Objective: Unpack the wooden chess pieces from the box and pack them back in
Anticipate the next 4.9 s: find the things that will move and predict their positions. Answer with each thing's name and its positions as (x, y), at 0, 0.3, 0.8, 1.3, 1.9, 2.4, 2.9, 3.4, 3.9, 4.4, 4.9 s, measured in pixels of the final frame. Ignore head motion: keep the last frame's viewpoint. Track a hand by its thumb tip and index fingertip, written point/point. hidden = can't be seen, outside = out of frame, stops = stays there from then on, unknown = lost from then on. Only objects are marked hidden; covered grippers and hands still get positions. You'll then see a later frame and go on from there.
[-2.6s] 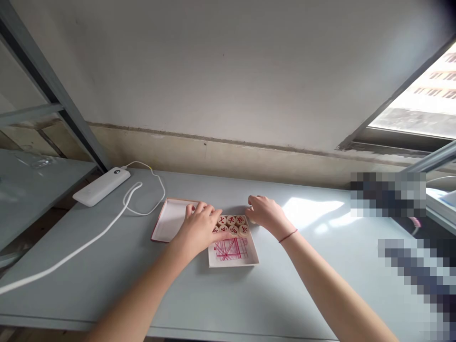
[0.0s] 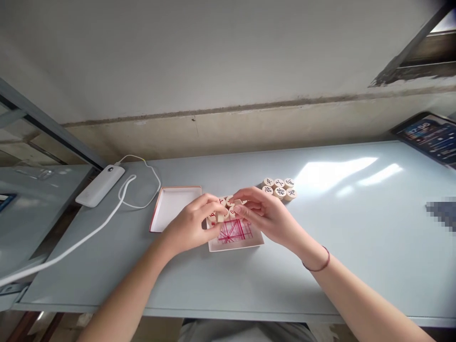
round wooden chess piece: (238, 206) (238, 211) (220, 230) (215, 227) stops
round wooden chess piece: (220, 217) (213, 232) hidden hidden hidden hidden hidden hidden hidden hidden hidden
round wooden chess piece: (269, 181) (269, 181) (269, 181) (269, 181) (267, 181) (267, 180) (263, 174) (236, 206) (245, 205) (228, 229) (226, 225)
round wooden chess piece: hidden hidden hidden hidden hidden hidden hidden (232, 213) (229, 230) hidden hidden
left hand: (221, 222)/(227, 217) (216, 236)/(217, 236) (206, 203)/(214, 201) (207, 204)/(216, 202) (211, 205)/(217, 202) (210, 206)/(217, 203) (211, 206)/(217, 200) (230, 220)/(239, 203) (228, 233)/(230, 233) (222, 233)/(227, 201) (220, 234)/(230, 203)
right hand: (236, 208)/(233, 203) (239, 217)/(229, 214) (222, 233)/(225, 236) (232, 220)/(230, 221) (261, 196)/(254, 183) (262, 181)/(264, 179) (259, 176)/(259, 172) (229, 213)/(229, 210) (245, 210)/(239, 206) (228, 234)/(226, 235) (240, 213)/(238, 211)

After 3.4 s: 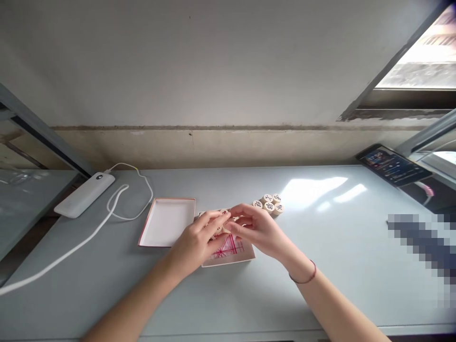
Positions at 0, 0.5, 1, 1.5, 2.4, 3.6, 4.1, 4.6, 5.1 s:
round wooden chess piece: (231, 219) (239, 219) (221, 243) (219, 238) stops
round wooden chess piece: (227, 226) (222, 243) hidden hidden hidden hidden hidden hidden hidden
round wooden chess piece: (268, 198) (268, 198) (268, 198) (268, 198) (257, 185) (230, 239) stops
left hand: (224, 233)/(234, 216) (221, 246)/(223, 246) (215, 247)/(221, 214) (213, 248)/(224, 215) (221, 238)/(223, 207) (227, 243)/(227, 221) (223, 244)/(230, 215) (227, 245)/(238, 233) (227, 243)/(241, 230)
right hand: (225, 226)/(224, 222) (239, 223)/(233, 219) (221, 247)/(220, 249) (234, 226)/(232, 224) (254, 192)/(249, 186) (231, 243)/(232, 247) (232, 236)/(232, 235) (267, 191)/(266, 192) (272, 197)/(267, 194)

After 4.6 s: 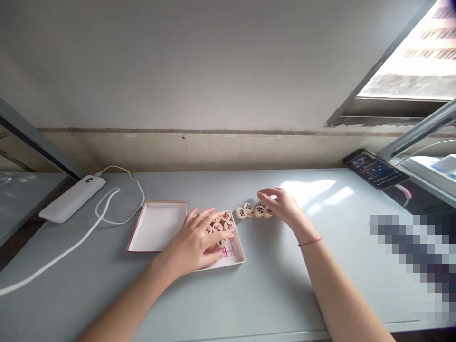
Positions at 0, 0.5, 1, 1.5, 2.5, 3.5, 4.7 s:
round wooden chess piece: (266, 201) (266, 201) (238, 211) (241, 211) (233, 241) (232, 236) (232, 236)
round wooden chess piece: hidden hidden (238, 216) (220, 237) hidden hidden hidden
round wooden chess piece: (241, 212) (241, 212) (241, 212) (241, 212) (241, 212) (242, 214) (226, 232)
left hand: (218, 249)/(229, 237) (218, 247)/(232, 233) (227, 237)/(225, 214) (220, 236)/(227, 235) (208, 250)/(215, 218) (212, 248)/(217, 214) (199, 262)/(208, 264)
right hand: (258, 194)/(257, 196) (263, 200)/(258, 197) (240, 210)/(236, 206) (236, 213)/(235, 209) (236, 246)/(235, 250) (242, 217)/(234, 210) (223, 242)/(220, 231)

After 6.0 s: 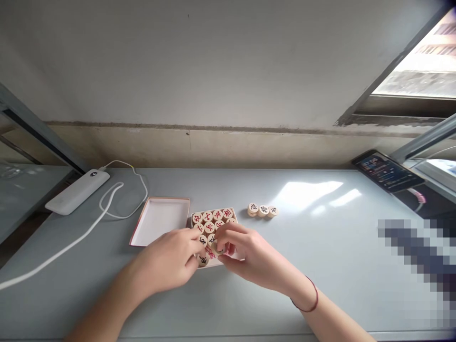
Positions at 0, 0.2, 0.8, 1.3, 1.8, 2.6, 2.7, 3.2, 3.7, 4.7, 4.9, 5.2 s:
round wooden chess piece: (219, 247) (203, 258) hidden hidden hidden (201, 254) (201, 254) (201, 254) (201, 254) hidden hidden hidden
round wooden chess piece: (253, 207) (253, 207) (253, 207) (255, 211) (234, 223) (232, 237) (232, 240) (225, 252) (215, 251) (214, 247) stops
round wooden chess piece: hidden hidden hidden hidden (226, 228) (215, 251) (216, 252) (215, 251) hidden hidden hidden hidden
round wooden chess piece: (264, 209) (264, 209) (264, 209) (264, 209) (264, 209) (264, 209) (264, 209) (264, 209) (264, 209) (235, 222) (230, 227) (244, 212)
round wooden chess piece: hidden hidden hidden hidden hidden hidden hidden hidden hidden (234, 228) (226, 231) (225, 240)
left hand: (190, 252)/(199, 265) (183, 233)/(195, 239) (224, 272)/(234, 238) (227, 255)/(234, 232) (226, 234)/(230, 217) (209, 253)/(213, 260) (209, 254)/(213, 260) (209, 257)/(208, 261) (201, 254)/(203, 258) (228, 245)/(228, 221) (226, 238)/(231, 224) (224, 243)/(228, 244)
right hand: (221, 255)/(217, 257) (213, 263)/(205, 267) (251, 213)/(241, 199) (253, 213)/(247, 212) (228, 228)/(221, 223) (236, 247)/(223, 241) (234, 252)/(222, 245) (225, 262)/(223, 259) (221, 258)/(219, 261) (233, 226)/(230, 222) (226, 234)/(223, 231) (241, 216)/(240, 212)

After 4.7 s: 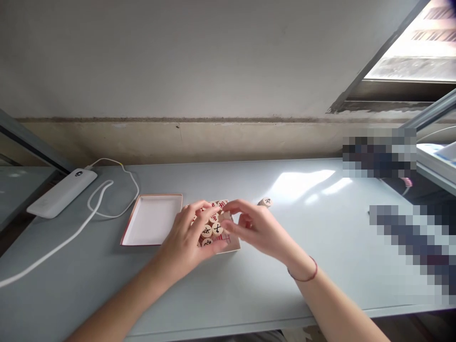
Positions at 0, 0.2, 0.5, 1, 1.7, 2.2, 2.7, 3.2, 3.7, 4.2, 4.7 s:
round wooden chess piece: (228, 216) (223, 221) (237, 205) (230, 226) (219, 238) (219, 237) (219, 237) hidden hidden hidden hidden
round wooden chess piece: (227, 221) (218, 225) (218, 234) hidden hidden hidden hidden hidden hidden hidden hidden
round wooden chess piece: (266, 201) (266, 201) (266, 201) (266, 201) (266, 201) (266, 201) (267, 201) (231, 221) (243, 203) (232, 231) (227, 228)
round wooden chess piece: hidden (263, 207) (263, 207) (263, 207) (263, 207) (264, 206) (265, 206) (227, 227) (231, 236) hidden hidden
left hand: (222, 239)/(221, 215) (219, 232)/(224, 218) (218, 237)/(222, 238) (218, 253)/(226, 241) (215, 241)/(213, 225) (217, 241)/(224, 232) (222, 243)/(227, 228) (227, 233)/(231, 217) (228, 237)/(232, 237) (225, 242)/(224, 237) (217, 227)/(208, 224)
right hand: (225, 220)/(223, 215) (218, 229)/(216, 225) (233, 209)/(233, 205) (235, 231)/(227, 225) (217, 247)/(218, 245) (255, 201)/(254, 196) (265, 205)/(259, 207) (228, 229)/(222, 224) (240, 209)/(238, 204) (233, 241)/(226, 233) (231, 230)/(233, 234)

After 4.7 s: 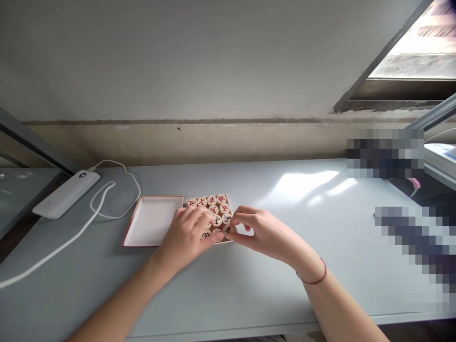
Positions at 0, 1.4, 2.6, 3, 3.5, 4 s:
Chinese chess box lid: (153, 220) (210, 217) (213, 204) stops
left hand: (217, 228)/(208, 226) (185, 215)/(188, 209) (181, 189)/(181, 196) (185, 186)/(183, 192) stops
right hand: (231, 232)/(234, 236) (229, 213)/(224, 206) (240, 189)/(242, 196) (237, 183)/(240, 190) stops

